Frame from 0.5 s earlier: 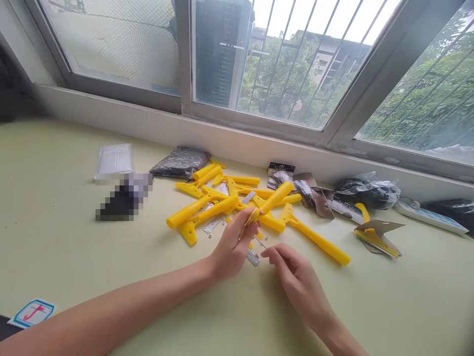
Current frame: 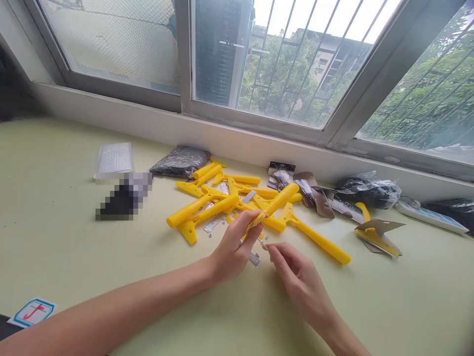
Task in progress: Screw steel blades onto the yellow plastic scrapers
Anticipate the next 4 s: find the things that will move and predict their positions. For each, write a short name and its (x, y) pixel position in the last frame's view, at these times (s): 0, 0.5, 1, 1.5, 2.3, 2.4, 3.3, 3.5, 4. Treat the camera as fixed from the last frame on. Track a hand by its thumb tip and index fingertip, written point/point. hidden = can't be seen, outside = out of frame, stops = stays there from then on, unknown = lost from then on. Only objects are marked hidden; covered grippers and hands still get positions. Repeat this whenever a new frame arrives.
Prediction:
small screwdriver: (264, 246) (268, 244) (273, 245) (281, 249) (272, 246) (279, 249) (278, 246) (276, 246) (280, 243)
yellow plastic scraper: (270, 208) (254, 202) (253, 208) (255, 209) (255, 208) (255, 208) (255, 207) (256, 206) (253, 196)
left hand: (261, 227)/(268, 221) (260, 217)/(260, 215) (258, 213)/(257, 214) (259, 214)/(258, 217) (259, 214)/(258, 215) (259, 214)/(258, 215) (257, 213)/(258, 214) (259, 214)/(259, 214) (259, 217)/(261, 208)
right hand: (268, 249)/(264, 254) (273, 246)/(267, 248) (273, 246)/(270, 248) (274, 247)/(277, 253) (274, 245)/(273, 256) (274, 246)/(273, 253) (273, 247)/(272, 247) (274, 247)/(273, 255) (276, 243)/(275, 250)

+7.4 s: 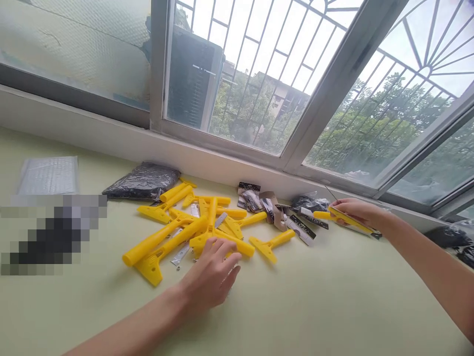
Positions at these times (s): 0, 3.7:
cardboard scraper packaging: (364, 226) (303, 223)

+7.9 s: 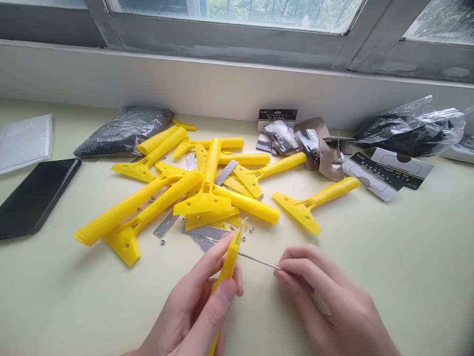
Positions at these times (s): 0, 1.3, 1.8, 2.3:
small screwdriver: (277, 268) hidden hidden (319, 292)
yellow plastic scraper: (228, 269) (241, 280) (244, 286) (245, 287)
left hand: (230, 281)/(230, 236) (234, 319)/(229, 303) (234, 323)/(232, 304) (235, 320)/(235, 299)

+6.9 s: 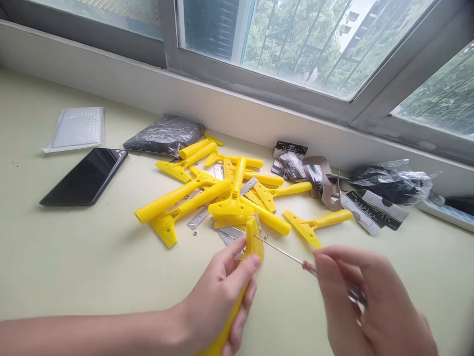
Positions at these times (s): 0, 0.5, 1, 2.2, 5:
small screwdriver: hidden (235, 193) (243, 208) (260, 204) (278, 226)
yellow plastic scraper: (248, 269) (221, 276) (219, 276) (224, 280) (227, 282)
left hand: (266, 254)/(267, 264) (236, 240)/(237, 253) (239, 235)/(230, 260) (242, 241)/(233, 277) (243, 248)/(245, 228)

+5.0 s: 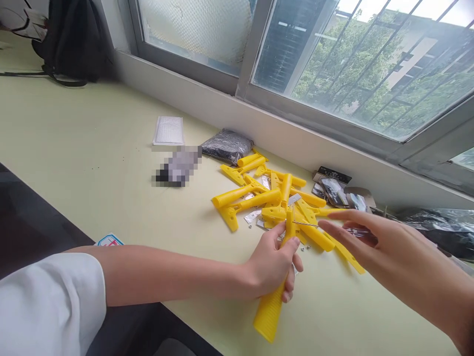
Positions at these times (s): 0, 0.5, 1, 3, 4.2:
small screwdriver: (337, 228) (333, 229) hidden (436, 243) hidden
yellow plastic scraper: (282, 265) (281, 263) (274, 234) (306, 235) (321, 252)
left hand: (305, 239)/(298, 228) (303, 234)/(296, 226) (299, 226)/(295, 201) (301, 235)/(296, 193) outside
right hand: (324, 228)/(327, 220) (323, 226)/(331, 237) unknown

